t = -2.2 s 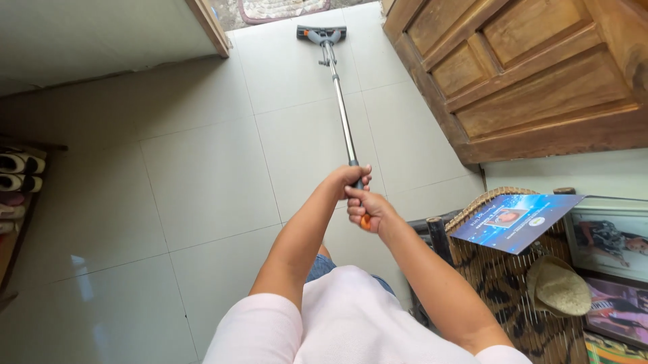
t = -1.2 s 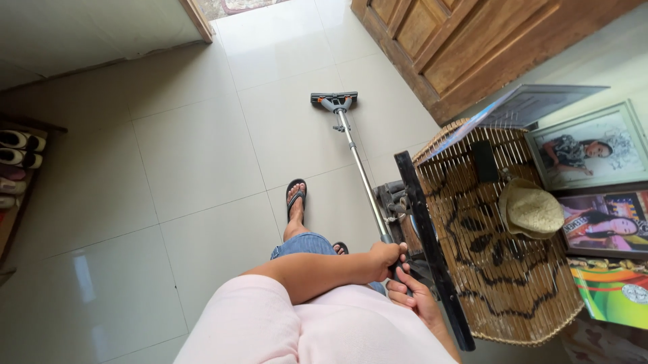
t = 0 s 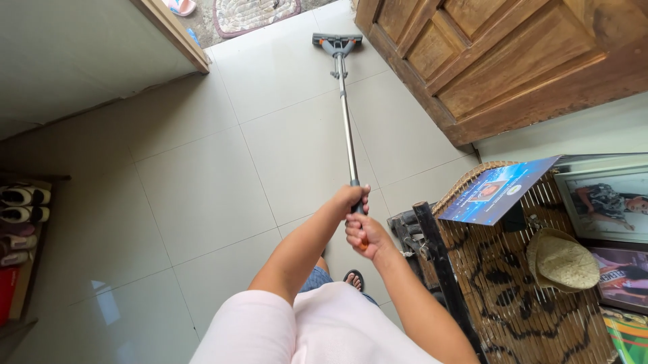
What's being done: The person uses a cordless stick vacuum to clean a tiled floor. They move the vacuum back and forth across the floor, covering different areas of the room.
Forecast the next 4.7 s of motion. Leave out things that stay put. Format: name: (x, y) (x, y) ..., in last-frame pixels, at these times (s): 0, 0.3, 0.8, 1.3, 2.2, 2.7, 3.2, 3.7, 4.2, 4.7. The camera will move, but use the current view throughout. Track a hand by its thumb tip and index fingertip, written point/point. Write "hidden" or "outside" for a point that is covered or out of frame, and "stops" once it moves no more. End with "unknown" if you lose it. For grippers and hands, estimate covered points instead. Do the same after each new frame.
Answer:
sponge mop with metal pole and grey-orange head: (346, 119) (345, 185) (361, 256) (327, 158) (287, 173) (305, 296) (287, 261) (227, 157) (227, 220) (246, 355)
left hand: (370, 189)/(368, 198) (379, 255)/(375, 265) (407, 312)/(405, 323) (370, 216)/(371, 227) (329, 235)/(329, 244) (356, 338)/(355, 357) (333, 299)/(334, 314) (278, 194)/(278, 204) (282, 280)/(270, 277) outside
right hand: (344, 216)/(357, 220) (360, 298)/(371, 304) (399, 361)/outside (350, 256)/(365, 262) (304, 282)/(316, 283) outside (312, 361)/(328, 363) (235, 241)/(245, 240) (232, 339)/(244, 335) outside

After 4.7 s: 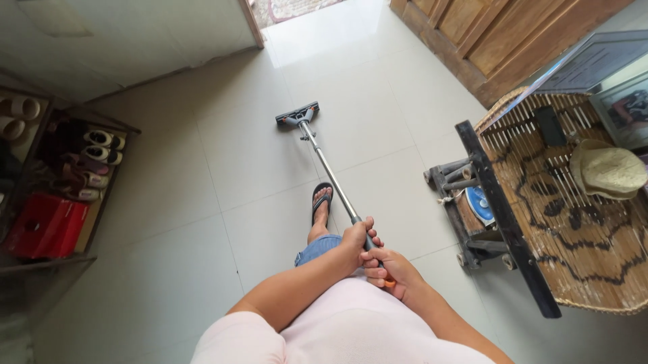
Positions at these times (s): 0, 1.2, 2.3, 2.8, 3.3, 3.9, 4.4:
sponge mop with metal pole and grey-orange head: (331, 176) (255, 69) (278, 209) (260, 148) (231, 74) (259, 133) (293, 172)
left hand: (371, 219)/(370, 231) (298, 128)/(297, 135) (317, 247)/(318, 260) (297, 189)/(297, 201) (267, 122)/(265, 131) (300, 186)/(300, 197) (325, 220)/(324, 232)
right hand: (364, 257)/(371, 257) (261, 140)/(270, 139) (302, 289)/(312, 290) (272, 222)/(283, 221) (232, 131)/(239, 131) (271, 211)/(279, 213) (303, 253)/(313, 255)

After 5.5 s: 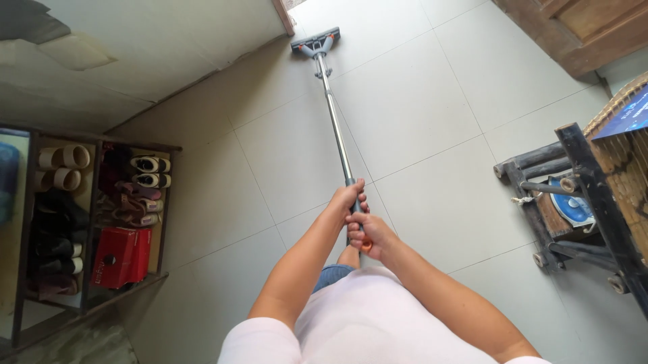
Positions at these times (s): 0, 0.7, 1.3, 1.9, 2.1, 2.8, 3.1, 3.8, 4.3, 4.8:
sponge mop with metal pole and grey-orange head: (333, 115) (349, 303) (302, 260) (215, 194) (226, 225) outside (261, 361) (172, 203) (199, 222) (254, 330)
left hand: (363, 178)/(364, 190) (388, 325)/(390, 342) (347, 278)/(352, 292) (264, 222)/(267, 235) (280, 277)/(281, 290) outside outside (224, 231)/(225, 243) (255, 275)/(256, 284) outside
right hand: (347, 219)/(355, 220) outside (344, 357)/(352, 353) (232, 280)/(238, 279) (245, 333)/(252, 335) outside outside (176, 285)/(180, 287) (220, 325)/(225, 330) outside

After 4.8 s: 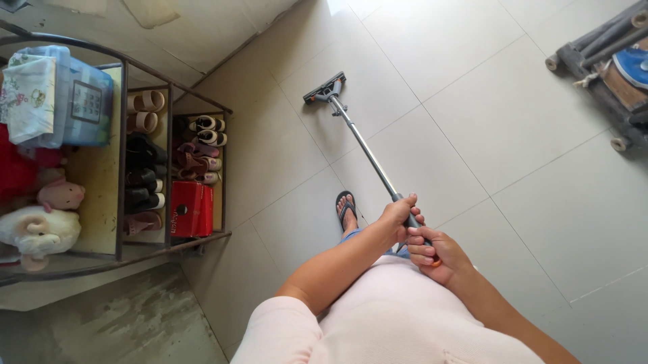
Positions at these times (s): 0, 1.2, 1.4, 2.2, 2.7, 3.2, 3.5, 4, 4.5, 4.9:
sponge mop with metal pole and grey-orange head: (363, 145) (327, 6) (346, 15) (469, 41) outside outside outside outside outside outside
left hand: (413, 194)/(414, 205) (359, 65)/(359, 75) (386, 79)/(387, 88) (502, 104)/(501, 113) (441, 26)/(442, 29) (464, 3)/(463, 9) (559, 11)/(558, 19) outside/(608, 7) outside outside
right hand: (409, 229)/(419, 233) (343, 66)/(351, 67) (376, 79)/(382, 79) (512, 119)/(518, 115) (441, 13)/(450, 19) outside outside/(594, 4) (626, 1)/(647, 5) outside outside

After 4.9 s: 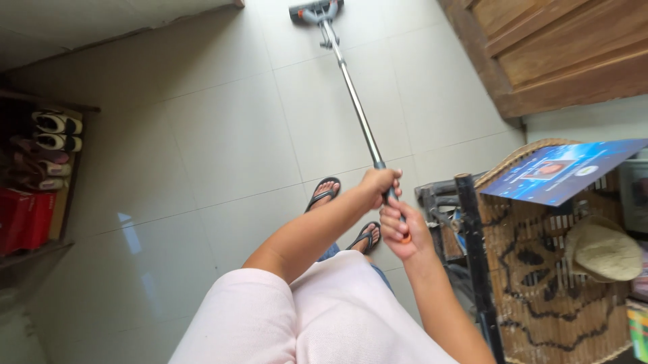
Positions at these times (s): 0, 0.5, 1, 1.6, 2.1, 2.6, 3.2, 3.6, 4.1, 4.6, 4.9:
sponge mop with metal pole and grey-orange head: (351, 89) (424, 156) (405, 53) (421, 97) (447, 244) (463, 295) (439, 187) (415, 249) (438, 159) (407, 228) (415, 196)
left hand: (400, 173)/(398, 181) (479, 239)/(472, 251) (442, 129)/(440, 137) (454, 182)/(453, 189) (484, 313)/(479, 322) (482, 354)/outside (432, 237)/(427, 247) (424, 337)/(409, 328) (452, 219)/(440, 226) (433, 340)/(432, 350) (439, 277)/(436, 295)
right hand: (389, 199)/(396, 209) (469, 275)/(481, 271) (429, 151)/(441, 159) (445, 205)/(452, 217) (480, 351)/outside outside (416, 278)/(423, 293) outside (438, 237)/(438, 255) (430, 363)/(428, 351) (438, 301)/(430, 322)

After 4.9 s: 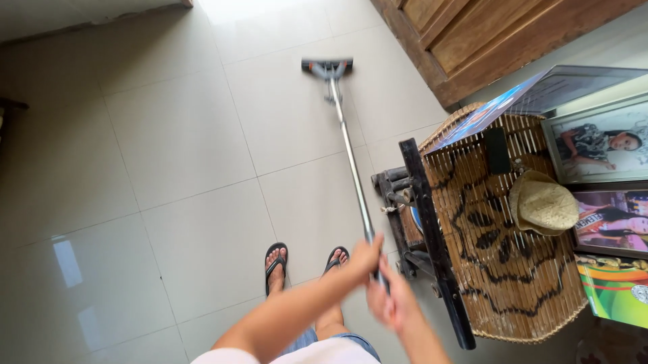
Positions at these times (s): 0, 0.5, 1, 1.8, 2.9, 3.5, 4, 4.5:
sponge mop with metal pole and grey-orange head: (349, 150) (333, 159) (320, 154) (298, 212) (254, 178) (233, 231) (197, 138) (209, 265)
left hand: (382, 234)/(381, 255) (367, 247)/(363, 264) (368, 226)/(368, 239) (347, 301)/(352, 316) (303, 246)/(308, 266) (298, 323)/(302, 336) (246, 185)/(257, 196) (274, 339)/(283, 350)
right hand: (382, 258)/(375, 282) (367, 270)/(367, 304) (364, 248)/(370, 279) (349, 337)/outside (293, 275)/(301, 308) (298, 363)/outside (218, 212)/(225, 232) outside

